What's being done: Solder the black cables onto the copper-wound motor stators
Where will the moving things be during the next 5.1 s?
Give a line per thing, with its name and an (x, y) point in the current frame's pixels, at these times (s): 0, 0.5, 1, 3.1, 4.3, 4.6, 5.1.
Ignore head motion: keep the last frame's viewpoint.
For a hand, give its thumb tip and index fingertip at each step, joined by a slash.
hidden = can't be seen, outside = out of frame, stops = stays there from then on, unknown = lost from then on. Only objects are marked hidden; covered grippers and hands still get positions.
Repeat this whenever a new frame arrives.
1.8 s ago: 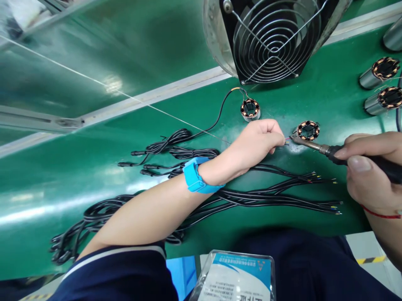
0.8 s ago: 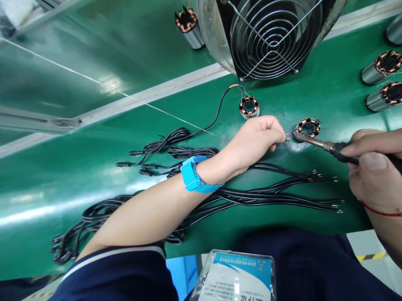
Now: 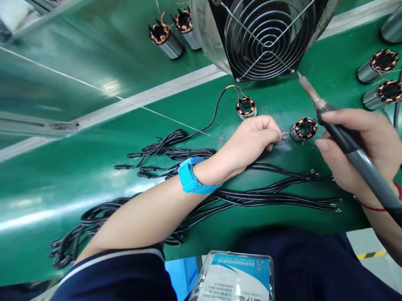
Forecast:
soldering iron: (349, 146) (321, 134) (334, 126) (352, 146) (346, 137) (344, 135) (318, 131)
copper-wound motor stator: (304, 130) (300, 132) (304, 127) (296, 129) stops
left hand: (278, 138)/(277, 140) (278, 138)/(278, 140) (281, 128)/(283, 127) (273, 134)/(274, 137) (274, 129)/(272, 136) stops
right hand: (313, 145)/(323, 113) (295, 135)/(291, 105) (301, 132)/(311, 95) (342, 152)/(341, 142) unknown

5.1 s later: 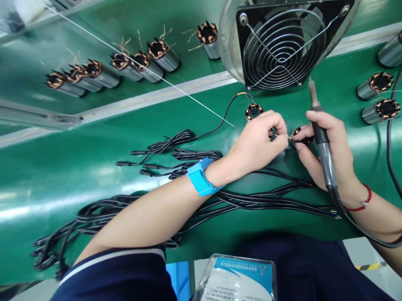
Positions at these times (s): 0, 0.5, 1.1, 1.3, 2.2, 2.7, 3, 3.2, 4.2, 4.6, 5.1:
soldering iron: (322, 140) (327, 138) (342, 142) (339, 145) (331, 146) (324, 142) (371, 144) (356, 181) (347, 168) (346, 143) (328, 135)
left hand: (278, 137)/(281, 142) (285, 135)/(287, 139) (294, 140)/(294, 147) (289, 140)/(292, 149) (282, 140)/(287, 149) (281, 138)/(286, 146) (283, 139)/(287, 148) (283, 140)/(287, 149) (282, 137)/(286, 146) (283, 138)/(288, 145) (281, 136)/(289, 136)
right hand: (296, 145)/(304, 115) (301, 145)/(312, 118) (302, 143)/(319, 109) (306, 144)/(317, 115) (307, 147)/(303, 125) (303, 142)/(300, 116) (351, 152)/(355, 122) (328, 181)/(340, 163) (320, 173)/(330, 147) (313, 151)/(316, 119) (305, 141)/(308, 115)

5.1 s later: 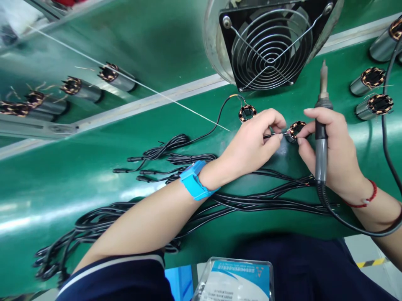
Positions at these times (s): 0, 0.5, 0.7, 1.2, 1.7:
soldering iron: (322, 134) (315, 139) (311, 142) (313, 143) (314, 143)
copper-wound motor stator: (296, 131) (299, 143) (296, 145) stops
left hand: (275, 136)/(283, 136) (281, 133)/(276, 138) (287, 140)/(283, 142) (286, 143)/(279, 147) (287, 148)/(283, 158)
right hand: (300, 140)/(300, 114) (292, 147)/(294, 117) (291, 150)/(290, 122) (290, 149)/(290, 122) (293, 143)/(292, 124)

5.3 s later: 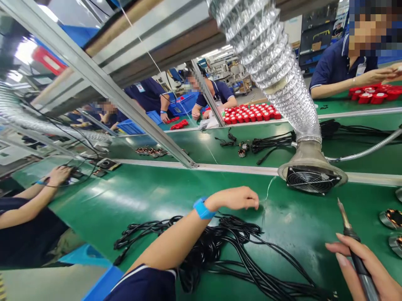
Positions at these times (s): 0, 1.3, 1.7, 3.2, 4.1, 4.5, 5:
soldering iron: (357, 255) hidden outside (346, 256) (338, 258) (337, 260) (361, 259)
copper-wound motor stator: (396, 243) (396, 243) (374, 245) (319, 244) (318, 246) (318, 246) (327, 242)
black cable: hidden (242, 217) (223, 215) (231, 223) (232, 222) (240, 225) (231, 223)
left hand: (261, 201)/(257, 208) (288, 239)/(290, 242) (284, 228)/(285, 233) (309, 242)/(312, 243) (310, 232)/(306, 239) (305, 218)/(300, 223) (306, 254)/(306, 255)

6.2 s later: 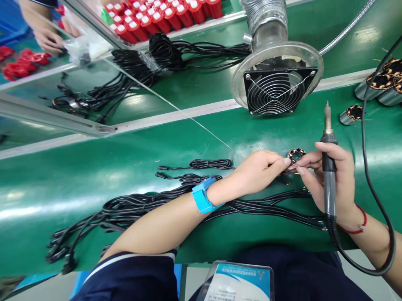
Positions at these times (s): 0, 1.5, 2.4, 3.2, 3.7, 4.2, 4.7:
soldering iron: (329, 167) (331, 172) (316, 163) (312, 160) (308, 164) (320, 161) (337, 180)
left hand: (291, 160)/(285, 179) (276, 151)/(278, 156) (275, 151)/(278, 155) (281, 159)/(283, 164) (274, 158)/(276, 162) stops
right hand: (299, 172)/(315, 146) (318, 171)/(316, 162) (297, 166)/(300, 139) (290, 165)/(296, 140) (290, 165)/(292, 140) (298, 161)/(301, 136) (319, 175)/(317, 172)

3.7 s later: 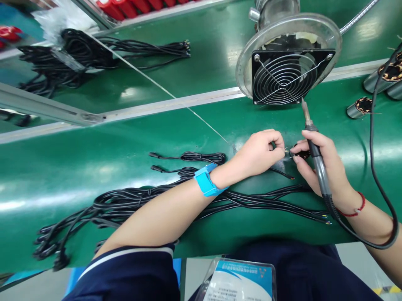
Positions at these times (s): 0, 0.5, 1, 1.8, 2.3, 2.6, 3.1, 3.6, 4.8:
soldering iron: (317, 157) (330, 154) (349, 174) (339, 174) (333, 160) (323, 159) stops
black cable: (188, 172) (192, 172) (194, 171) (194, 171) (194, 171) (192, 171) (191, 172) (195, 173) (206, 176)
thin silver solder wire: (202, 120) (202, 120) (202, 120) (202, 120) (202, 120) (202, 120) (202, 120) (202, 120) (186, 115)
left hand: (279, 151)/(281, 155) (280, 153)/(282, 156) (281, 150)/(282, 153) (281, 148)/(281, 152) (281, 147)/(282, 151) (281, 148)/(283, 151) (285, 150)/(288, 154) (294, 152)/(294, 158) (243, 138)/(246, 133)
right hand: (295, 158)/(301, 132) (305, 154)/(312, 127) (329, 169)/(328, 166) (325, 171)/(322, 166) (310, 161)/(323, 135) (301, 157)/(302, 133) (299, 155)/(303, 132) (297, 157)/(305, 134) (298, 161)/(305, 135)

